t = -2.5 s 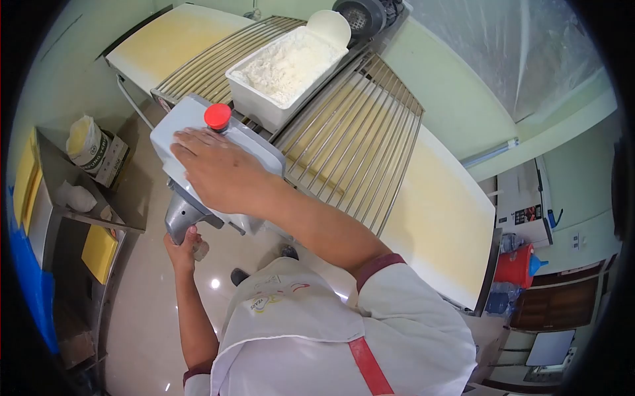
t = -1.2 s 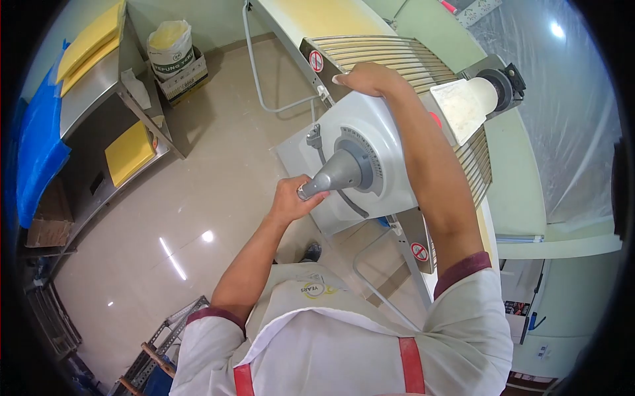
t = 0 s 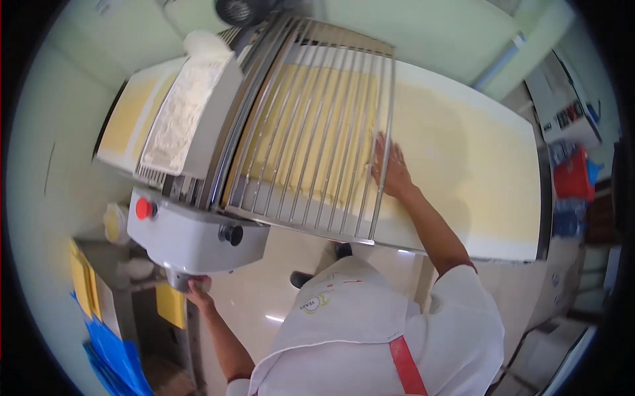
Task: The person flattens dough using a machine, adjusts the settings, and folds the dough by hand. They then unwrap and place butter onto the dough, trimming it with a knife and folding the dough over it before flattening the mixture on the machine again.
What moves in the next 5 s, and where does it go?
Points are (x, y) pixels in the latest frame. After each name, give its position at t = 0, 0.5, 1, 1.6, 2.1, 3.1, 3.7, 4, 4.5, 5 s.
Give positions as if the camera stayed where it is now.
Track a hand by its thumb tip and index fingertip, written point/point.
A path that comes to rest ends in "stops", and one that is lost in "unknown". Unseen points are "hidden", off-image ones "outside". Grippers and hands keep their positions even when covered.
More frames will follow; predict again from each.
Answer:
yellow dough sheet: (313, 134) (394, 155) stops
gray dough sheeter adjustment lever: (185, 280) (182, 276) (188, 268) (192, 266) (190, 266) (190, 266) (185, 279) stops
left hand: (190, 279)/(195, 279) (191, 278)/(192, 276) (198, 277)/(200, 275) (199, 277)/(196, 278) (197, 279)/(194, 278) (198, 278)/(193, 278) (136, 256)/(127, 242) (126, 193)/(124, 188) (121, 189)/(121, 180) (122, 188)/(122, 183)
right hand: (372, 168)/(375, 143) (402, 167)/(408, 147) (224, 204)/(224, 200) (225, 198)/(218, 200) (151, 238)/(139, 214) (156, 167)/(158, 151) (216, 57)/(212, 68) (513, 192)/(510, 185) (530, 213)/(527, 204) (542, 214)/(539, 208)

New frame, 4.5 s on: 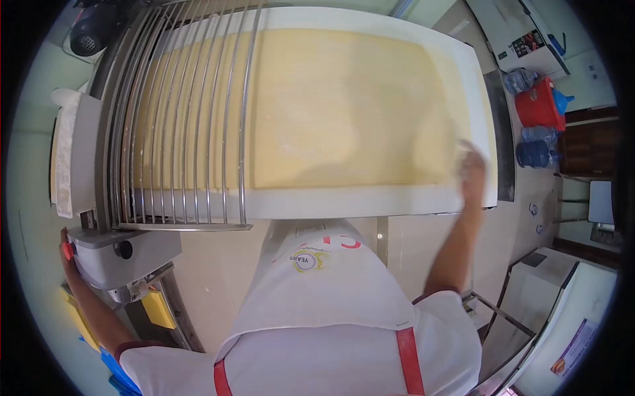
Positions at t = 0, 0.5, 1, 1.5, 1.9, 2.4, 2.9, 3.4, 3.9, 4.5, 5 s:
yellow dough sheet: (303, 109) (303, 109) (303, 109) (303, 109) (303, 109) (303, 109) (303, 109) (303, 109) (303, 109) (68, 151) (75, 147)
left hand: (66, 232)/(65, 224) (67, 230)/(66, 225) (69, 229)/(69, 224) (68, 221)/(74, 215) (78, 273)/(79, 264) (135, 287)/(134, 288) (135, 287)/(132, 286) (119, 291)/(117, 278) (73, 197)/(70, 190) (65, 160)/(69, 156) (58, 137)/(61, 136)
right hand: (470, 157)/(466, 145) (493, 155)/(488, 148) (441, 115)/(456, 115) (376, 152)/(399, 136) (349, 158)/(376, 144) (278, 181)/(295, 158) (272, 162)/(289, 144) (83, 277)/(80, 246) (85, 276)/(87, 265) (61, 184)/(60, 173) (55, 179)/(56, 179)

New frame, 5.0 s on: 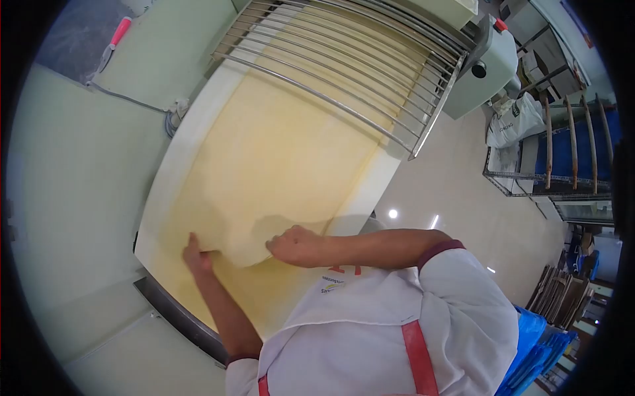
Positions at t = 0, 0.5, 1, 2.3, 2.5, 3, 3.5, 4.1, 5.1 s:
yellow dough sheet: (283, 144) (299, 149) (314, 129) (257, 228) (249, 231) (249, 225) (249, 212) (250, 232) (236, 271)
left hand: (190, 230)/(192, 227) (255, 25)/(251, 28) (327, 69)/(294, 52) (193, 229)/(175, 218) (177, 219)/(167, 211) (185, 181)/(180, 190) (192, 151)/(191, 164) (186, 165)/(184, 167) (160, 218)/(160, 216)
right hand: (281, 248)/(281, 247) (376, 113)/(368, 104) (409, 76)/(407, 53) (391, 174)/(398, 148) (296, 261)/(294, 234) (279, 273)/(281, 262) (295, 255)/(297, 243) (285, 275)/(286, 266) (258, 326)/(259, 319)

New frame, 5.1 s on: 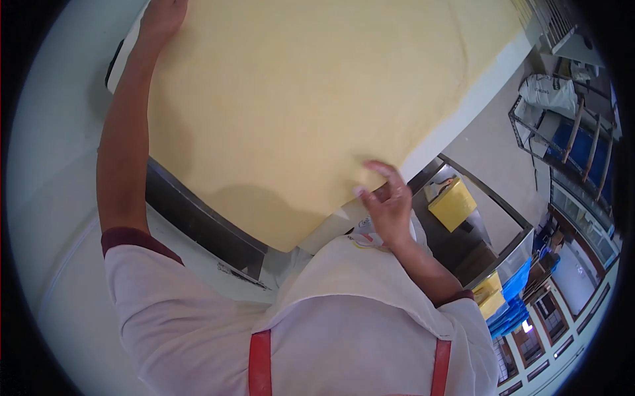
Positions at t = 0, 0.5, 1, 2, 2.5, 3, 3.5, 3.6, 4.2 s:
yellow dough sheet: (303, 94) (289, 102) (315, 45) outside outside outside outside outside (368, 3)
left hand: outside (154, 35)/(151, 44) outside/(175, 10) outside unknown
right hand: (356, 190)/(359, 175) (302, 245)/(293, 230) (361, 176)/(365, 153) (519, 20)/(524, 12) (518, 3)/outside (513, 32)/(501, 8) (504, 41)/(491, 28) (504, 44)/(491, 30) outside

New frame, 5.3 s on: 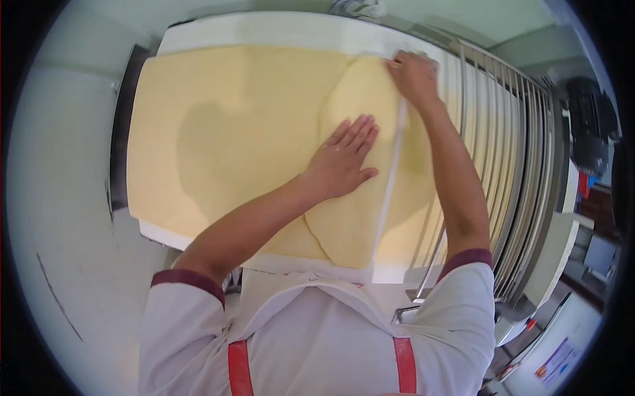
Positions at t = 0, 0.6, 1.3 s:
yellow dough sheet: (268, 148) (270, 157) (251, 172)
left hand: (376, 169)/(374, 127) (312, 186)/(309, 155) (300, 224)/(298, 192)
right hand: (382, 63)/(394, 63) (374, 204)/(392, 175) (301, 223)/(320, 189)

